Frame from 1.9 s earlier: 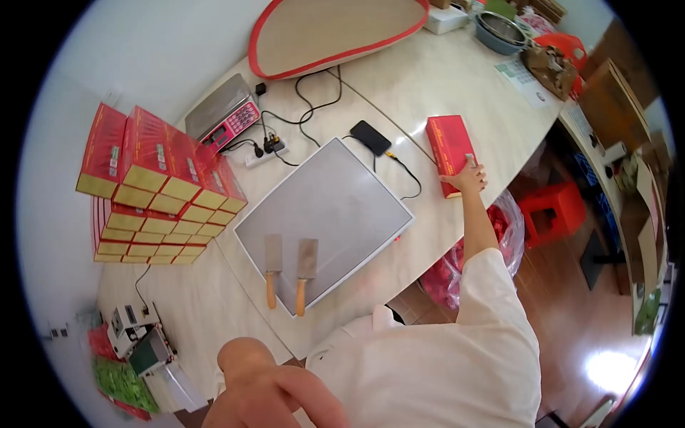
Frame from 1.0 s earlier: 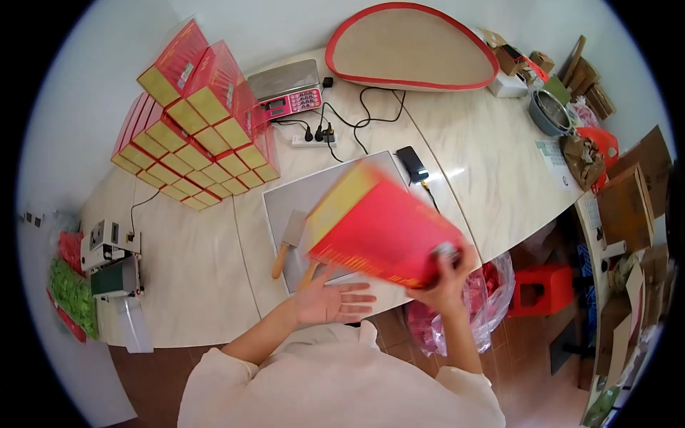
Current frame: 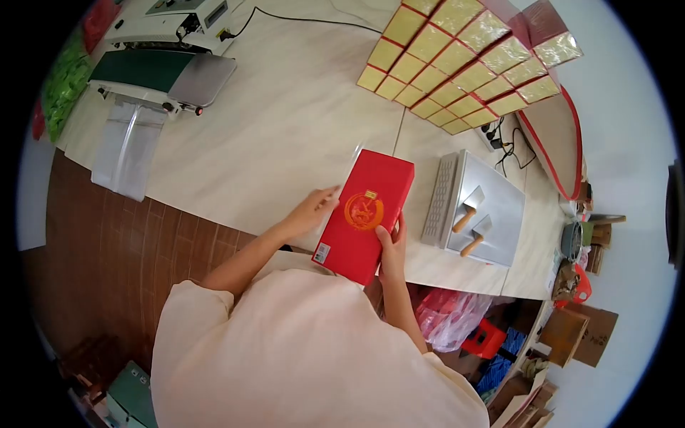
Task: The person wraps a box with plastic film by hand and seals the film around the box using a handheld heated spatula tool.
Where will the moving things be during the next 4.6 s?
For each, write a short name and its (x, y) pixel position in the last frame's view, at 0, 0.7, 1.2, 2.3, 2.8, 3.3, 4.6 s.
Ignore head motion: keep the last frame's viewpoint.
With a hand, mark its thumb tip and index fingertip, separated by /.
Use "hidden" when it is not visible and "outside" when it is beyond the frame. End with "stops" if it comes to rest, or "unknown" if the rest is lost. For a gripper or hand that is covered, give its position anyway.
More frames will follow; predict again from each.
red gift box with gold lettering: (364, 216) (378, 213) (377, 207) (342, 161) (346, 165) (345, 165) (345, 173)
clear plastic wrapping film: (326, 171) (326, 171) (326, 171) (308, 167) (298, 160) (297, 164) (340, 180)
left hand: (336, 201)/(337, 187) (180, 281)/(181, 288) (189, 277)/(190, 283) (264, 167)/(256, 160) (275, 174)/(270, 178) (277, 177)/(273, 183) (336, 188)/(325, 166)
right hand: (379, 226)/(397, 212) (376, 221)/(407, 220) (377, 212)/(408, 211) (324, 167)/(365, 160) (330, 171)/(368, 161) (329, 173)/(365, 158) (341, 224)/(342, 229)

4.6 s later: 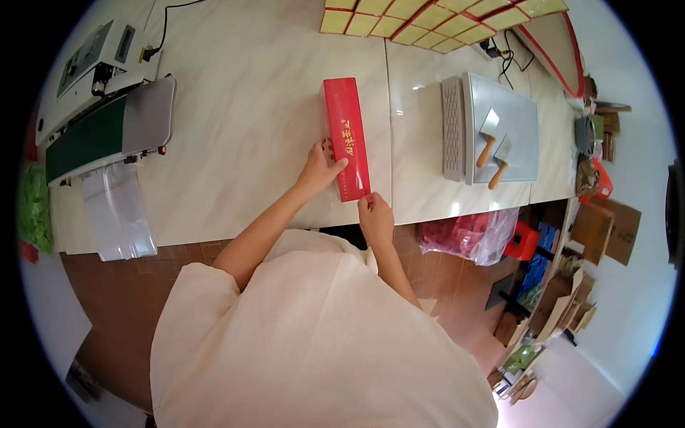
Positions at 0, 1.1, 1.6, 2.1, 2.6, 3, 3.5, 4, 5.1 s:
red gift box with gold lettering: (346, 139) (346, 140) (347, 126) (330, 188) (332, 182) (331, 182) (326, 165) stops
clear plastic wrapping film: (342, 144) (345, 145) (356, 138) (353, 149) (355, 143) (351, 146) (337, 151) (329, 159) (341, 166)
left hand: (343, 159)/(321, 138) (346, 176)/(326, 154) (342, 182)/(330, 154) (300, 122)/(297, 114) (313, 122)/(317, 107) (323, 130)/(322, 126) (310, 148)/(313, 145) (308, 158)/(310, 152) (302, 163)/(312, 156)
right hand: (362, 198)/(364, 202) (355, 204)/(350, 217) (337, 163)/(357, 134) (349, 208)/(326, 191) (351, 204)/(329, 183) (344, 202)/(327, 182) (339, 184)/(319, 164) (335, 174)/(326, 152) (350, 184)/(352, 155)

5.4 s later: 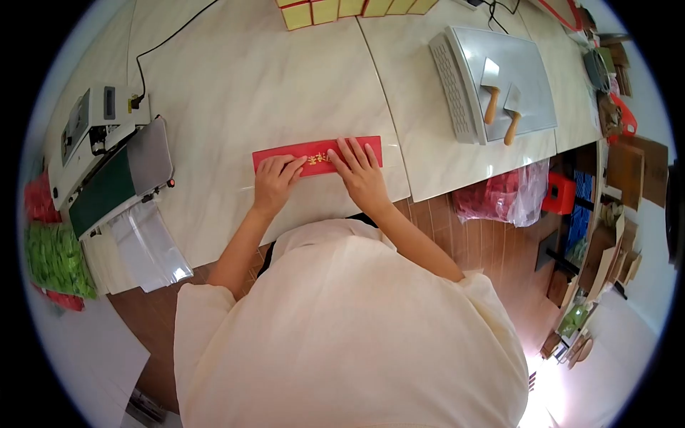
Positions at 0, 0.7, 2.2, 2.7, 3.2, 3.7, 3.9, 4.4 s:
left hand: (298, 171)/(302, 158) (299, 184)/(299, 158) (307, 185)/(316, 163) (308, 189)/(309, 167) (308, 177)/(301, 173) (272, 190)/(266, 186) (249, 190)/(242, 186) (266, 185)/(265, 174)
right hand: (346, 171)/(331, 149) (352, 174)/(331, 155) (384, 149)/(382, 151) (400, 176)/(402, 173) (338, 171)/(338, 160) (330, 168)/(331, 165) (329, 166)/(331, 163) (339, 175)/(343, 165)

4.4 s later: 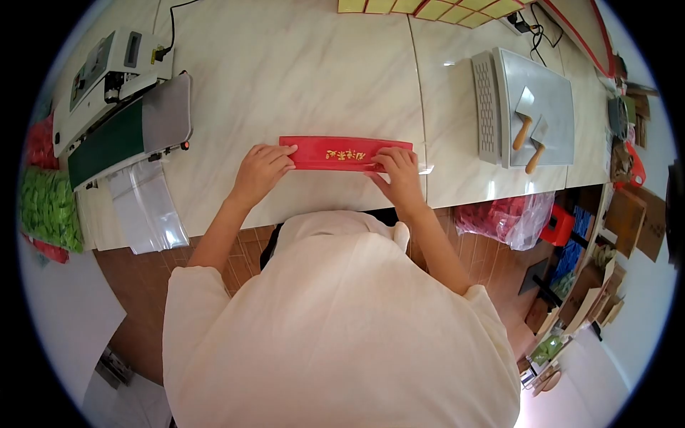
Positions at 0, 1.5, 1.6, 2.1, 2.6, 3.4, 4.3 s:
left hand: (292, 166)/(293, 155) (292, 156)/(286, 155) (292, 155)/(286, 154) (293, 153)/(285, 153) (291, 152)/(284, 153) (281, 149)/(276, 147) (302, 150)/(304, 134)
right hand: (370, 170)/(377, 161) (400, 166)/(405, 166) (399, 165)/(405, 165) (399, 163)/(404, 162) (399, 162)/(404, 160) (320, 171)/(312, 153) (320, 164)/(315, 152)

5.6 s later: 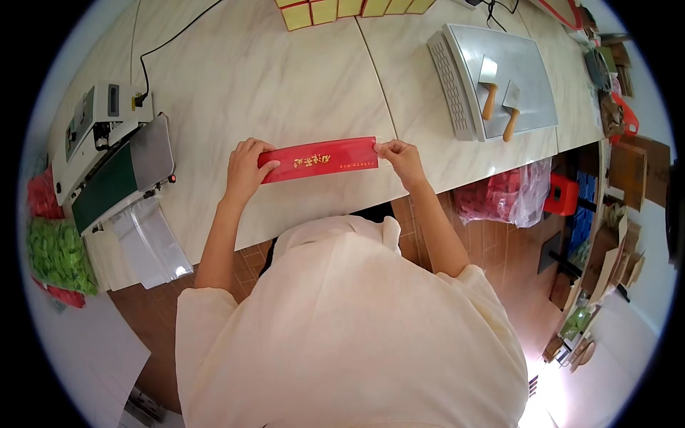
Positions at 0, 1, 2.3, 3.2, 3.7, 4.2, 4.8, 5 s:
red gift box with gold lettering: (318, 158) (313, 160) (312, 161) (315, 162) (308, 162) (300, 162) stops
clear plastic wrapping film: (320, 158) (317, 160) (313, 161) (317, 162) (309, 162) (295, 164) stops
metal spatula with wooden handle: (489, 83) (479, 72) (331, 134) (368, 169) (382, 169) (276, 189) (268, 166) (270, 157)
left hand: (276, 163)/(270, 151) (274, 163)/(268, 152) (274, 165)/(270, 153) (276, 163)/(270, 151) (262, 162)/(250, 144) (239, 169)/(245, 168) stops
right hand: (375, 146)/(376, 153) (476, 92)/(481, 90) (353, 154)/(356, 146) (366, 195)/(378, 199) (383, 193)/(395, 194) (308, 189)/(309, 181) (297, 164)/(300, 158) (300, 158)/(304, 152)

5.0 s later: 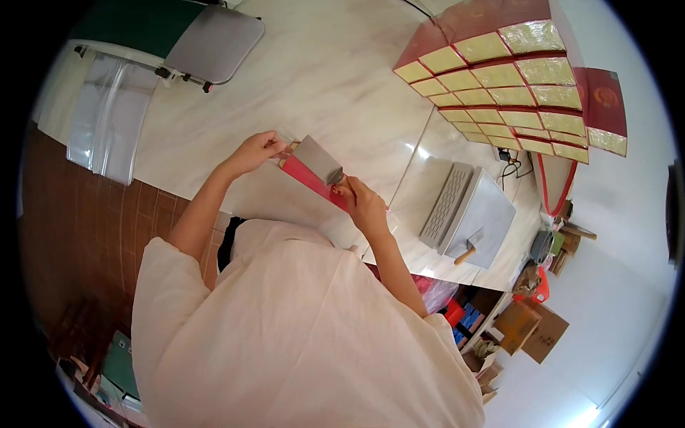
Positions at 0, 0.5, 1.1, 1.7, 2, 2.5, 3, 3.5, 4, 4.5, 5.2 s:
red gift box with gold lettering: (331, 183) (328, 184) (347, 196) (348, 195) (347, 197) (348, 195) (361, 200) (372, 202) (384, 205) (381, 205) (362, 199)
clear plastic wrapping film: (329, 182) (326, 182) (345, 196) (347, 195) (345, 197) (348, 195) (363, 201) (372, 203) (383, 205) (381, 205) (357, 198)
metal spatula with wooden handle: (323, 166) (348, 175) (322, 207) (295, 199) (322, 195) (286, 176) (469, 211) (476, 221) stops
left hand: (283, 143)/(279, 152) (283, 143)/(281, 151) (280, 171)/(281, 180) (272, 171)/(275, 178) (262, 170)/(274, 178) (257, 168)/(274, 174) (298, 176)/(291, 171) (302, 171)/(292, 170) (300, 169)/(293, 170) (299, 169)/(293, 171) (245, 161)/(253, 159)
right hand: (344, 187)/(347, 184) (360, 200)/(363, 198) (326, 238)/(334, 238) (307, 232)/(315, 230) (319, 226)/(327, 226) (290, 210)/(300, 208) (467, 225)/(461, 224) (470, 227)/(477, 227) (403, 214)/(396, 213) (404, 213)/(395, 213) (399, 208)/(412, 198)

